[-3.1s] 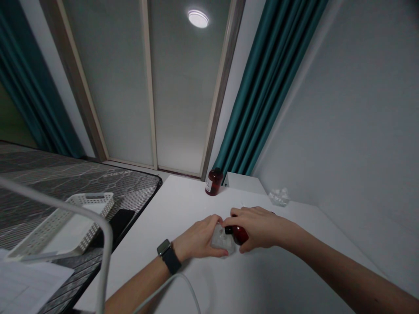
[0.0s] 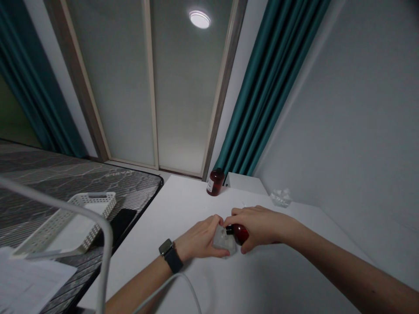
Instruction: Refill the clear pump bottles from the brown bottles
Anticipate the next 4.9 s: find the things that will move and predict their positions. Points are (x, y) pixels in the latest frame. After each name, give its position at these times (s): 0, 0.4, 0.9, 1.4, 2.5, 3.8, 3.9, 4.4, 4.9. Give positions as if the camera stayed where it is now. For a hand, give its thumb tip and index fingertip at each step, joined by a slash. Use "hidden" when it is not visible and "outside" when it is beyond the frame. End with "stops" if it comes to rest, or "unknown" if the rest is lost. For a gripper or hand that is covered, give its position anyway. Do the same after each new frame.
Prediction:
left hand: (228, 257)/(223, 229) (227, 256)/(222, 232) (228, 257)/(223, 229) (228, 257)/(225, 227) (227, 257)/(223, 227) (225, 257)/(221, 226) (225, 257)/(221, 226) (229, 258)/(223, 227) (219, 253)/(217, 227)

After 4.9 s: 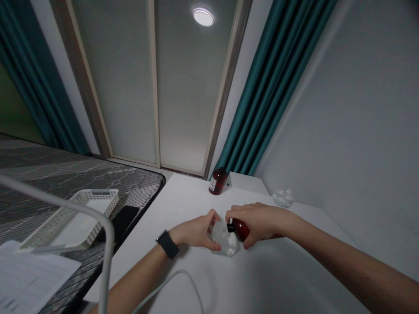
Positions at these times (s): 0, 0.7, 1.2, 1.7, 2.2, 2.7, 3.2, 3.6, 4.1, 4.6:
brown bottle with white label: (250, 229) (249, 228) (248, 228) (248, 227) (247, 227) (248, 227) (256, 228) (262, 231) (259, 227) (242, 206)
left hand: (221, 253)/(219, 226) (222, 257)/(219, 226) (222, 258)/(218, 227) (220, 258)/(220, 227) (220, 257)/(219, 227) (219, 257)/(220, 227) (217, 254)/(219, 227) (216, 248)/(221, 224) (216, 245)/(223, 223) (216, 248)/(218, 224)
right hand: (247, 252)/(230, 227) (248, 253)/(230, 230) (248, 254)/(229, 231) (248, 253)/(231, 231) (248, 253)/(231, 232) (248, 254)/(231, 232) (248, 249)/(234, 227) (247, 243)/(233, 215) (256, 220)/(255, 198) (239, 203)/(247, 182)

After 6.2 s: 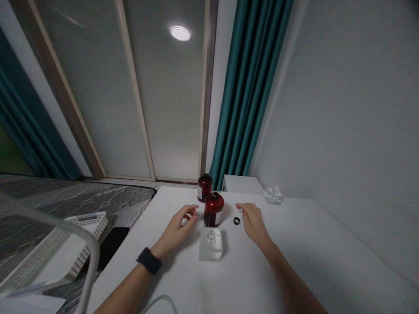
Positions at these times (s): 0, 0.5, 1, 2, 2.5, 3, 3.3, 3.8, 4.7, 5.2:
brown bottle with white label: (213, 210) (213, 210) (213, 210) (213, 210) (213, 210) (213, 210) (213, 210) (213, 210) (211, 223) (214, 227)
clear square pump bottle: (211, 243) (211, 243) (211, 243) (199, 236) (186, 222) (185, 217) (189, 216) stops
small black bottle cap: (236, 221) (236, 221) (236, 222) (232, 222) (231, 223) (230, 224) (230, 222) (231, 220) (233, 216) (226, 219)
left hand: (197, 215)/(199, 209) (204, 235)/(205, 221) (202, 252)/(207, 231) (191, 243)/(196, 225) (179, 227)/(184, 211) (180, 219)/(182, 203) (186, 206)/(189, 199) (211, 206)/(213, 192) (217, 233)/(212, 209) (222, 237)/(219, 214)
right hand: (242, 211)/(234, 206) (240, 224)/(232, 215) (240, 226)/(231, 216) (232, 223)/(228, 221) (231, 225)/(226, 222) (230, 225)/(225, 218) (230, 224)/(224, 220) (230, 222)/(227, 220) (235, 216)/(236, 218) (230, 222)/(228, 221)

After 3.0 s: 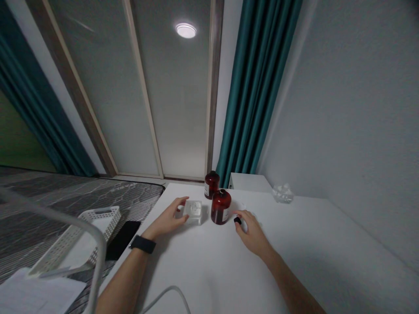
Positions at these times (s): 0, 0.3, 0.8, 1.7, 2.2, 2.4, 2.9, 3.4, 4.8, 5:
brown bottle with white label: (221, 207) (221, 207) (220, 207) (218, 219) (221, 223) stops
small black bottle cap: (238, 221) (237, 219) (238, 216) (241, 212) (234, 216) (234, 215) (234, 218) stops
left hand: (188, 215)/(190, 199) (194, 202)/(197, 195) (218, 202)/(220, 189) (225, 229)/(219, 205) (229, 233)/(226, 210) (228, 231)/(225, 208) (227, 234)/(225, 210) stops
right hand: (238, 222)/(232, 214) (237, 221)/(232, 216) (237, 219)/(234, 216) (242, 212)/(244, 215) (238, 219)/(236, 217) (237, 219)/(234, 218) (244, 222)/(237, 221) (239, 225)/(234, 221) (238, 225)/(236, 217) (238, 225)/(231, 212)

